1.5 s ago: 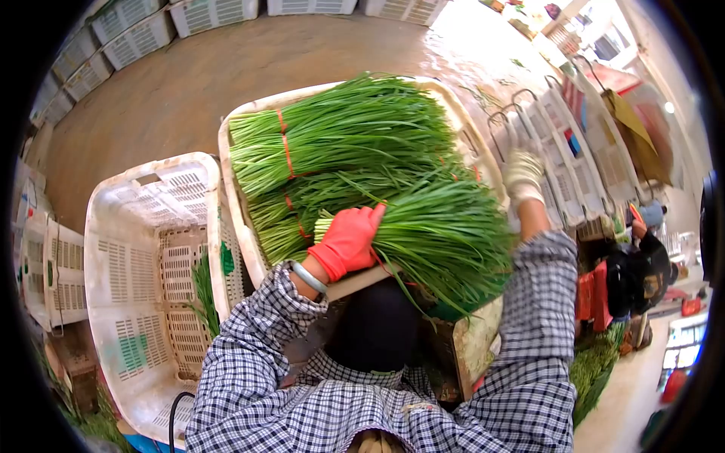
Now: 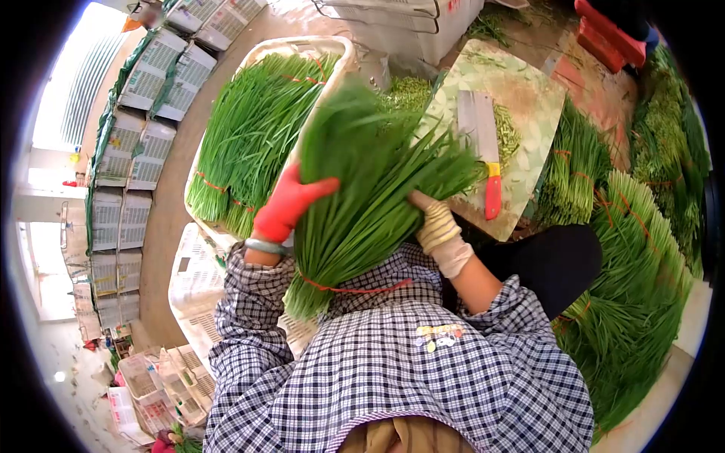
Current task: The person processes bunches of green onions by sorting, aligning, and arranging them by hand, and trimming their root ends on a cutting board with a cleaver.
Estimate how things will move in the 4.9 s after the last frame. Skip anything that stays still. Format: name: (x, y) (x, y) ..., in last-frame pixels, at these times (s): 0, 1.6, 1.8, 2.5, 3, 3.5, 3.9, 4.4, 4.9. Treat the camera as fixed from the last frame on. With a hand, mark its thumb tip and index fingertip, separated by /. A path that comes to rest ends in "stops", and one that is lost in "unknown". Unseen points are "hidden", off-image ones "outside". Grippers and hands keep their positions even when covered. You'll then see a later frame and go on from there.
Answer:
thick bunch of green onions with long-tailed red tie: (357, 198) (336, 195) (337, 196) (321, 211) (312, 214) (259, 186) (285, 132) (347, 131) (345, 127)
left hand: (334, 182)/(333, 160) (305, 205)/(309, 186) (324, 198)/(321, 171) (263, 192)/(253, 167) (243, 223)/(245, 205) (261, 228)/(241, 175) (274, 124)/(261, 78) (384, 135)/(318, 64) (374, 115)/(293, 52)
right hand: (404, 208)/(398, 190) (446, 181)/(410, 178) (384, 169)/(375, 166) (473, 180)/(473, 167) (309, 265)/(284, 258) (267, 193)/(230, 144) (243, 26)/outside (293, 43)/(274, 21) (367, 84)/(336, 34)

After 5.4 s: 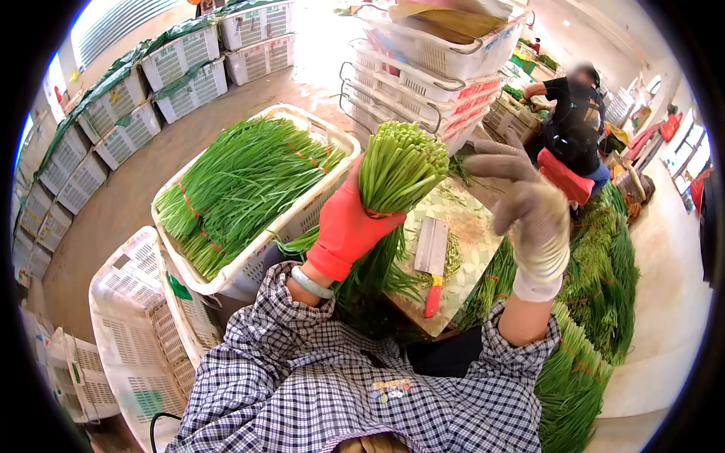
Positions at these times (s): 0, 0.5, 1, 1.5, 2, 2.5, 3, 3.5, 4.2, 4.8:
thick bunch of green onions with long-tailed red tie: (383, 221) (384, 223) (354, 198) (345, 196) (337, 132) (283, 133) (225, 200) (232, 201) (232, 204) (237, 197)
left hand: (404, 214)/(370, 150) (403, 218)/(367, 156) (335, 176)/(332, 151) (343, 181)/(335, 149) (344, 195)/(262, 136) (176, 209)/(165, 199) (161, 213)/(165, 211) (203, 239)/(181, 206) (212, 223)/(193, 187) (221, 227)/(209, 184)
right hand: (473, 216)/(483, 199) (471, 137)/(479, 128) (461, 226)/(465, 163) (342, 211)/(394, 116) (333, 151)/(359, 115) (288, 144)/(255, 119) (212, 216)/(189, 201) (215, 214)/(194, 207) (233, 206)/(216, 174) (253, 148)/(249, 146)

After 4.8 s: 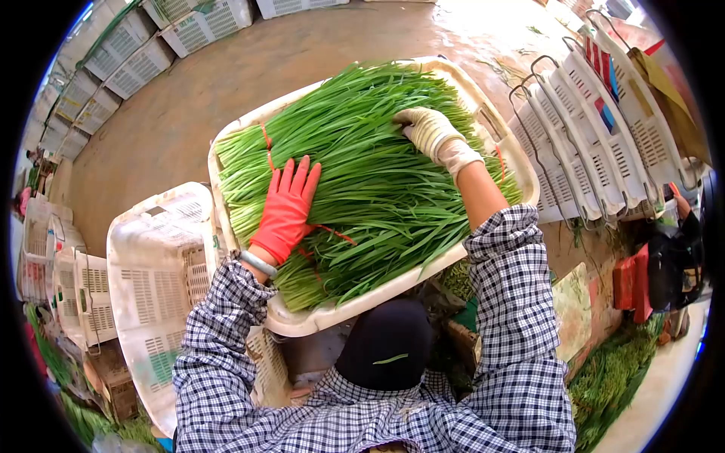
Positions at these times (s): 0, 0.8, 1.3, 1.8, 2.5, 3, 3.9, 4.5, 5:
left hand: (315, 224)/(315, 163) (313, 214)/(312, 153) (312, 215)/(312, 153) (314, 212)/(313, 152) (311, 211)/(315, 154) (313, 221)/(314, 158) (355, 195)/(362, 146) unknown
right hand: (399, 127)/(393, 119) (555, 168)/(559, 156) (449, 169)/(453, 169) (490, 203)/(499, 172) (410, 168)/(387, 138) (515, 318)/(520, 298) (363, 224)/(365, 215) (363, 224)/(365, 217) (364, 209)/(368, 211)

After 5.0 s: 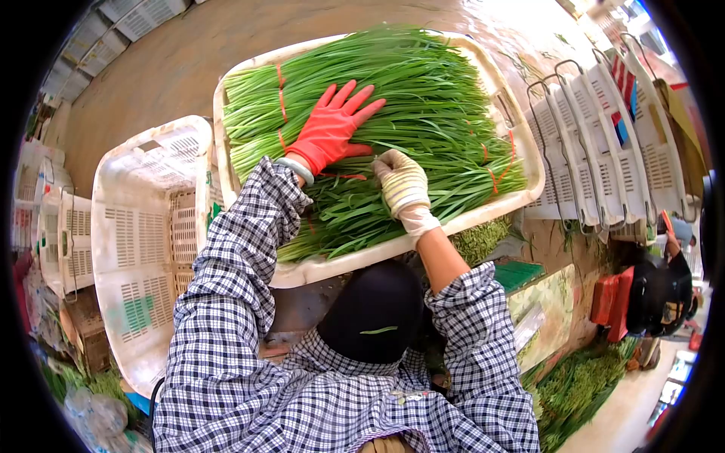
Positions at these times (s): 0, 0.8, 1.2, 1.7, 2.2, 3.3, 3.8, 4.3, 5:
left hand: (366, 148)/(385, 98) (326, 116)/(346, 80) (373, 158)/(378, 95) (480, 297)/(518, 270) (482, 315)/(521, 299) (460, 291)/(475, 258) (459, 302)/(473, 272) (463, 306)/(480, 278) (471, 324)/(491, 300)
right hand: (371, 163)/(374, 166) (523, 441)/(533, 438) outside (448, 437)/(440, 439) (460, 393)/(462, 390) (520, 311)/(523, 301) (565, 339)/(571, 327) (441, 438)/(435, 433) (462, 443)/(459, 428)

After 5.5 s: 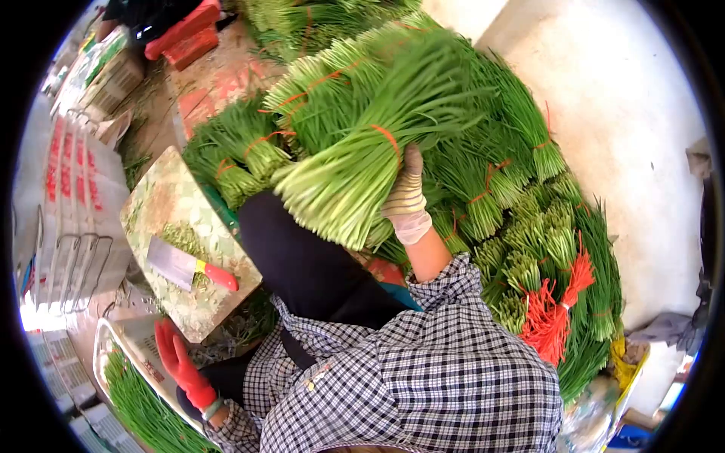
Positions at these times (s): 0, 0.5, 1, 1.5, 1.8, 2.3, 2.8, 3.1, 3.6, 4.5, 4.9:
bunch of green onions with red tie: (394, 125) (132, 327) (153, 327) (169, 318) (171, 332) (175, 335) (177, 327) (175, 325) (174, 330) (178, 323) (179, 321)
left hand: (173, 339)/(159, 323) (162, 341)/(160, 321) (163, 359)/(164, 341) (182, 340)/(176, 331) (186, 338)/(177, 335) (191, 338)/(183, 337) (193, 333)/(182, 332) (192, 332)/(181, 332) (191, 333)/(182, 332) (195, 331)/(187, 328) (196, 330)/(189, 327)
right hand: (415, 142)/(369, 128) (178, 337)/(145, 289) (165, 287)/(162, 272) (174, 289)/(173, 273) (173, 272)/(178, 234) (183, 328)/(178, 321) (183, 314)/(185, 305) (176, 306)/(182, 294) (173, 329)/(172, 323) (194, 311)/(194, 305) (184, 312)/(185, 309)

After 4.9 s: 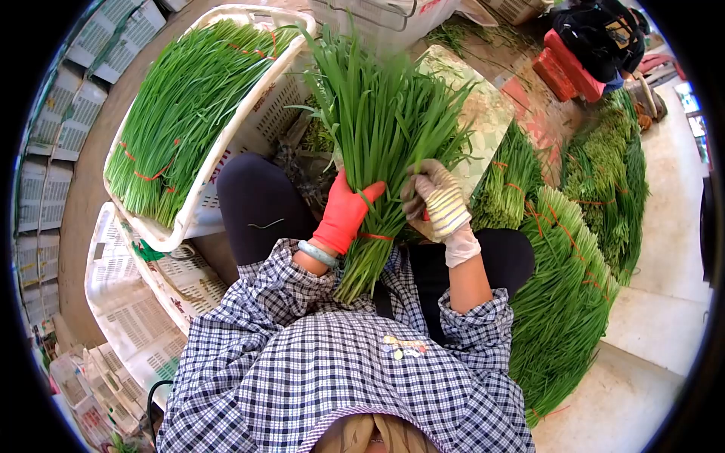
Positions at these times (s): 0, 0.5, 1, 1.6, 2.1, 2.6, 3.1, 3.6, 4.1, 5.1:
single yellowish onion leaf: (419, 153) hidden hidden (343, 205) (358, 137) hidden hidden hidden hidden hidden
right hand: (415, 175)/(409, 170) (400, 208)/(398, 196) (401, 207)/(400, 198) (402, 207)/(403, 202) (415, 133)/(415, 116) (389, 212)/(401, 202) (383, 213)/(391, 205) (381, 222)/(386, 213) (384, 133)/(369, 87) (405, 189)/(406, 166)

